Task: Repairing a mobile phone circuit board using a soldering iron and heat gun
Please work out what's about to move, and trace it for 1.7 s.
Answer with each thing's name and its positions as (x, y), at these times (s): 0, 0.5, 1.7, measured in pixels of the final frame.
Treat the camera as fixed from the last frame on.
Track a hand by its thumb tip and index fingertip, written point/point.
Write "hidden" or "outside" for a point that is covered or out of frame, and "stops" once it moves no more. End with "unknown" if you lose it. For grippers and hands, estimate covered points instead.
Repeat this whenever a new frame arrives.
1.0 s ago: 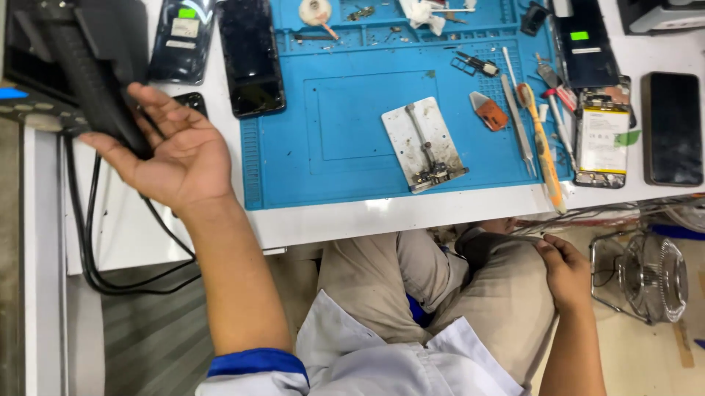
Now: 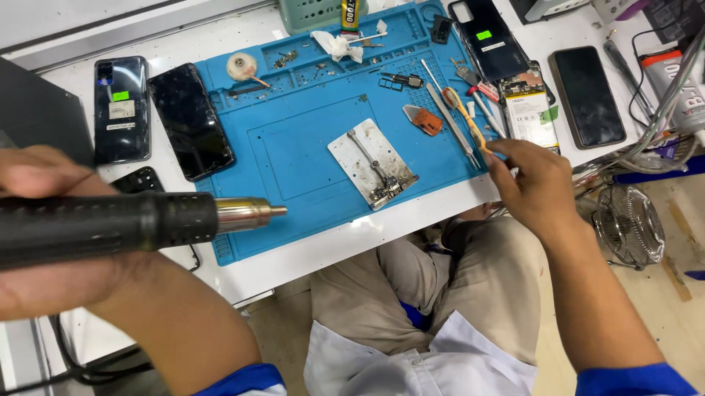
black heat gun: (127, 130) (194, 80) (340, 104)
metal tweezers: (452, 124) (457, 125) (498, 214)
right hand: (493, 159)/(490, 146) (470, 152)/(473, 148) (495, 238)/(480, 196)

